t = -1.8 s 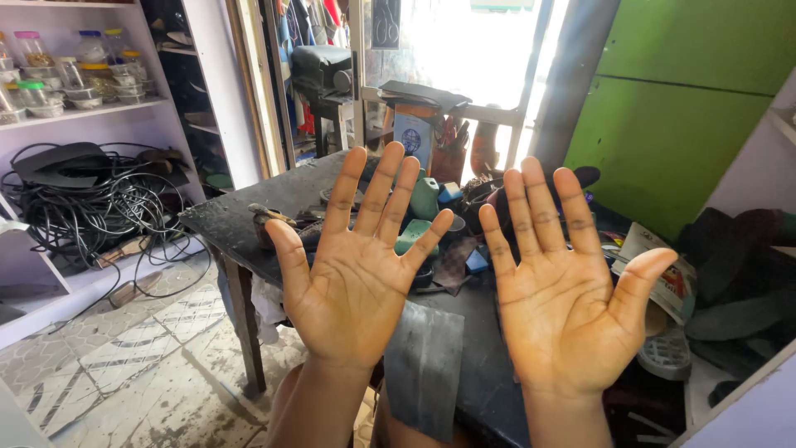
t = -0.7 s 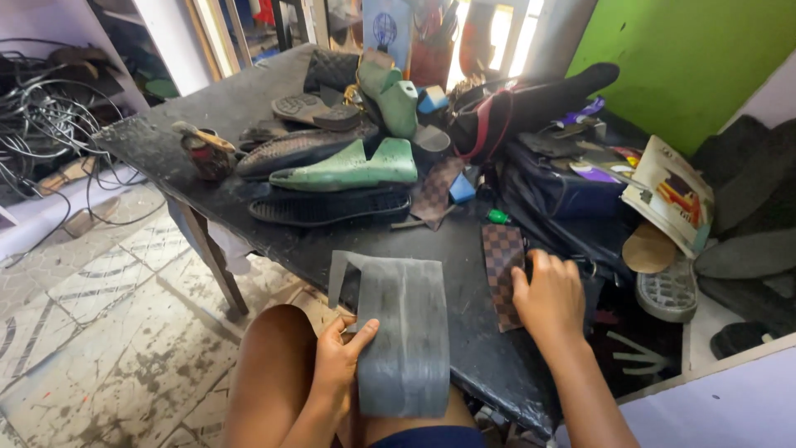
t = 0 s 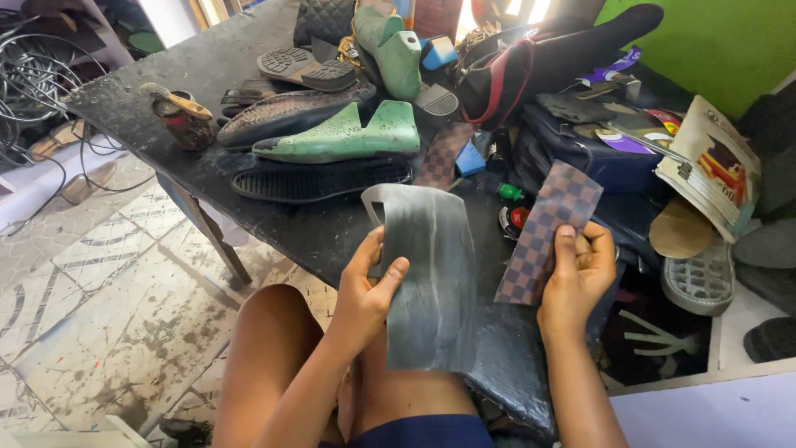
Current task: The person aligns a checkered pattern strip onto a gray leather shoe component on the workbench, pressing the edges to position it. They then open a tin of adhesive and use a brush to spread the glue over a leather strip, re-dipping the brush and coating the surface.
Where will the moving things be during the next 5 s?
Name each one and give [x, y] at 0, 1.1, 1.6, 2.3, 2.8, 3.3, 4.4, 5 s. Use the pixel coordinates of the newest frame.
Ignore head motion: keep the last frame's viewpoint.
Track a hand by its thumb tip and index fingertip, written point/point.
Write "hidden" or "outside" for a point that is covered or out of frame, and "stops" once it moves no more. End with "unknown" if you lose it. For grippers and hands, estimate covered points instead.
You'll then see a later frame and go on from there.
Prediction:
brown checkered strip: [547, 234] [450, 292] [447, 281] stops
left hand: [406, 262]/[396, 227] [428, 299]/[431, 280] [434, 312]/[421, 270] [441, 358]/[452, 314] [449, 330]/[453, 309] [458, 353]/[473, 332] [455, 350]/[469, 333] [458, 346]/[470, 334]
right hand: [567, 229]/[570, 227] [470, 283]/[487, 227] [459, 224]/[454, 193] [454, 230]/[452, 220] [459, 227]/[456, 222] [463, 231]/[462, 221] stops

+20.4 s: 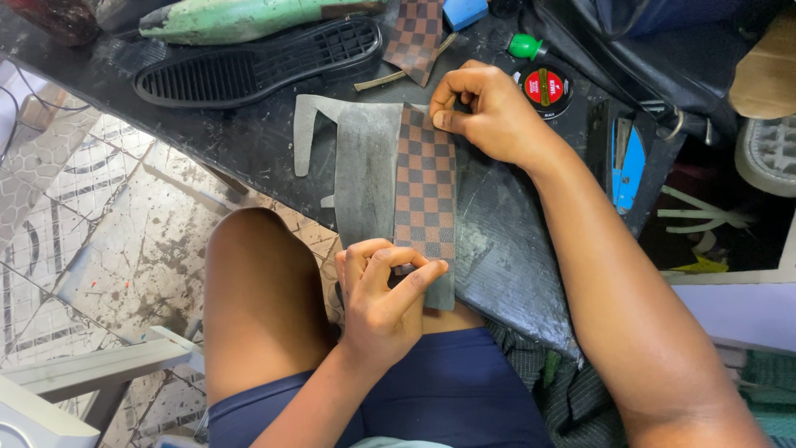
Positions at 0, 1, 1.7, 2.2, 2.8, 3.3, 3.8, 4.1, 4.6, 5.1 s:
left hand: [429, 274]/[442, 266] [454, 272]/[442, 267] [446, 268]/[436, 267] [445, 268]/[437, 267] [444, 269]/[435, 265] [437, 277]/[434, 262] [351, 250]/[350, 237] [401, 254]/[415, 227] [421, 272]/[435, 226] [453, 219]/[449, 166]
right hand: [435, 125]/[436, 118] [435, 124]/[437, 116] [432, 121]/[434, 114] [434, 122]/[434, 114] [433, 123]/[435, 114] [431, 123]/[432, 109] [435, 99]/[431, 97] [435, 98]/[431, 96] [435, 97]/[431, 95] [462, 53]/[453, 54]

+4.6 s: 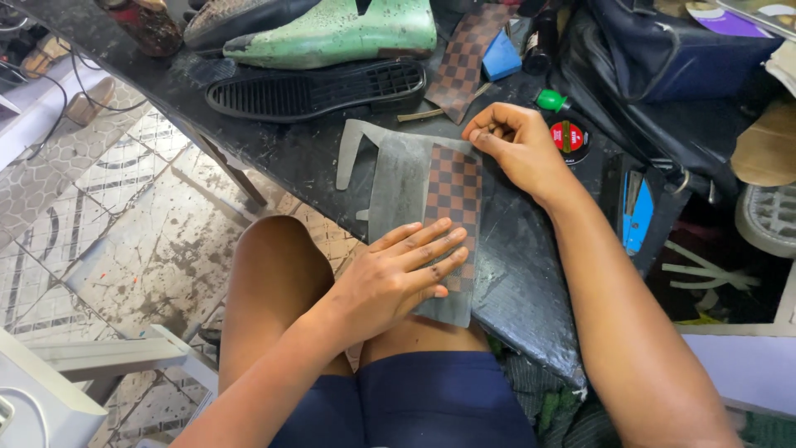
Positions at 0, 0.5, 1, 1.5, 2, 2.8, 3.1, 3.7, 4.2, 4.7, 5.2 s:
left hand: [447, 292]/[464, 252] [480, 247]/[481, 199] [483, 242]/[477, 178] [516, 248]/[477, 177] [501, 239]/[481, 178] [536, 268]/[477, 159] [530, 241]/[469, 145] [492, 299]/[454, 213] [415, 306]/[428, 287] [419, 302]/[427, 291] [418, 296]/[425, 286]
right hand: [469, 139]/[466, 136] [499, 104]/[491, 104] [510, 95]/[501, 96] [510, 94]/[502, 96] [507, 97]/[498, 100] [514, 97]/[504, 103] [520, 96]/[507, 104] [523, 94]/[508, 103] [449, 156]/[433, 138] [451, 158]/[437, 139] [446, 161]/[442, 148]

